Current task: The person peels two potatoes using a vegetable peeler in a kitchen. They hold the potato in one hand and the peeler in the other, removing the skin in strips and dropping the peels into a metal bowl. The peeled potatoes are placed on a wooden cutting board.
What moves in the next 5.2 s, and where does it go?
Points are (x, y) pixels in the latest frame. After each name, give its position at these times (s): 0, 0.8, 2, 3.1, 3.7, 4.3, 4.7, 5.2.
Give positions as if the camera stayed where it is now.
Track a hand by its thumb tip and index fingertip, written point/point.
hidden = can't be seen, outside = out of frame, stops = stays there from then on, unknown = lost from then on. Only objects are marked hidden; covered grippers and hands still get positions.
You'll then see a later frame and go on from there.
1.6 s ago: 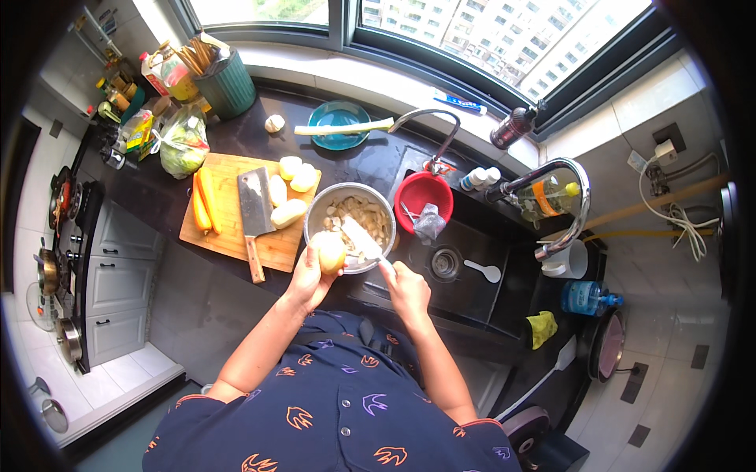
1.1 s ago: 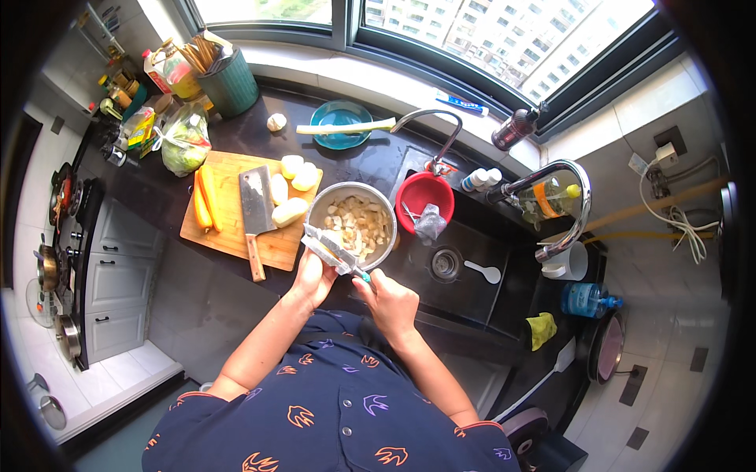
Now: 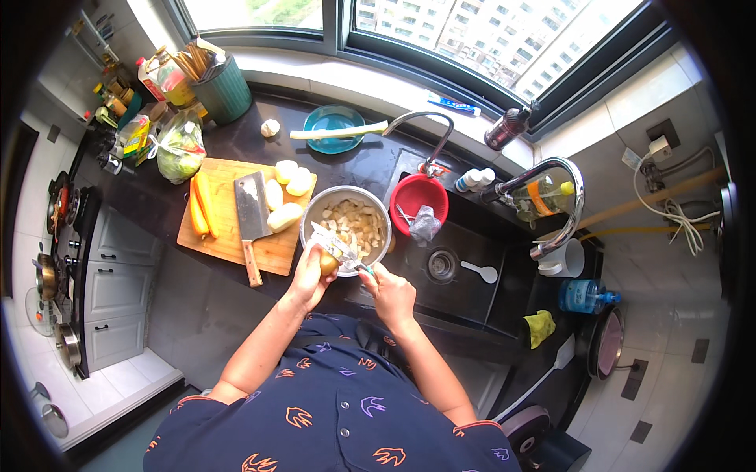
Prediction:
vegetable peeler with teal handle: (343, 251) (369, 249) (333, 254) (352, 241) (365, 242) (354, 242) (326, 255) (358, 234)
left hand: (312, 241)/(329, 243) (320, 248)/(329, 246) (314, 241)/(332, 235) (304, 232)/(332, 239) (309, 238)/(329, 249) (300, 228)/(329, 240) (308, 236)/(333, 241) (306, 232)/(330, 247)
right hand: (358, 273)/(374, 280) (379, 269)/(396, 284) (349, 279)/(367, 284) (368, 268)/(381, 282) (375, 266)/(387, 281) (372, 268)/(381, 284) (347, 280)/(364, 286) (373, 262)/(383, 275)

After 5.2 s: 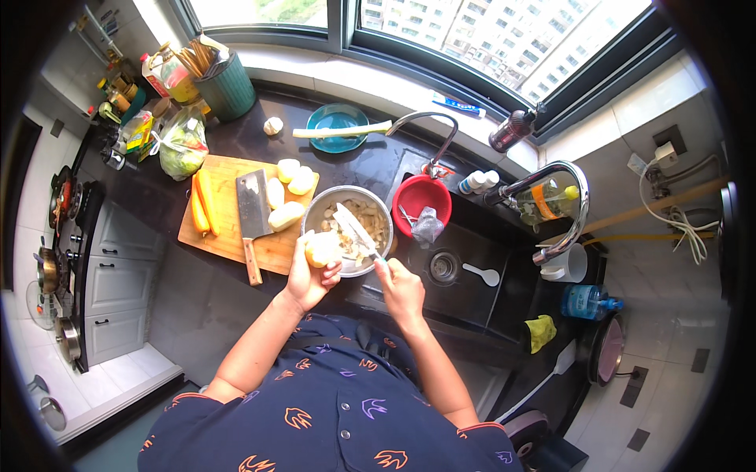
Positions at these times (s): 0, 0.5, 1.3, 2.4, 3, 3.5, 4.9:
peeled potato: (321, 249) (315, 248) (346, 261) (325, 260) (319, 261) (327, 261) (323, 266)
vegetable peeler with teal handle: (360, 235) (364, 238) (365, 243) (350, 245) (342, 255) (351, 247) (333, 256)
left hand: (308, 231)/(332, 247) (299, 231)/(325, 245) (336, 255)/(345, 247) (314, 245)/(328, 243) (311, 244)/(326, 245) (319, 246)/(330, 244) (318, 247)/(332, 254)
right hand: (375, 263)/(385, 277) (378, 264)/(388, 280) (373, 266)/(365, 285) (374, 272)/(391, 287) (365, 278)/(385, 290) (373, 271)/(386, 288) (351, 276)/(369, 284)

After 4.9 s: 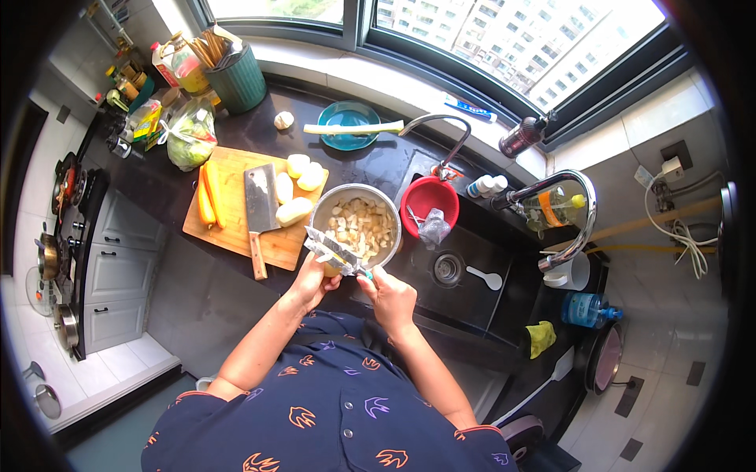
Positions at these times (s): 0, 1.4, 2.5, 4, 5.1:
peeled potato: (330, 263) (332, 262) (324, 257) (322, 275) (271, 175)
vegetable peeler with teal handle: (340, 254) (346, 250) (358, 241) (359, 253) (345, 240)
left hand: (325, 244)/(338, 252) (315, 241)/(340, 251) (318, 239)/(334, 249) (320, 257)/(338, 273) (292, 188)/(289, 170)
right hand: (357, 275)/(375, 283) (365, 272)/(374, 280) (377, 274)/(385, 285) (346, 283)/(361, 286) (332, 267)/(338, 273)

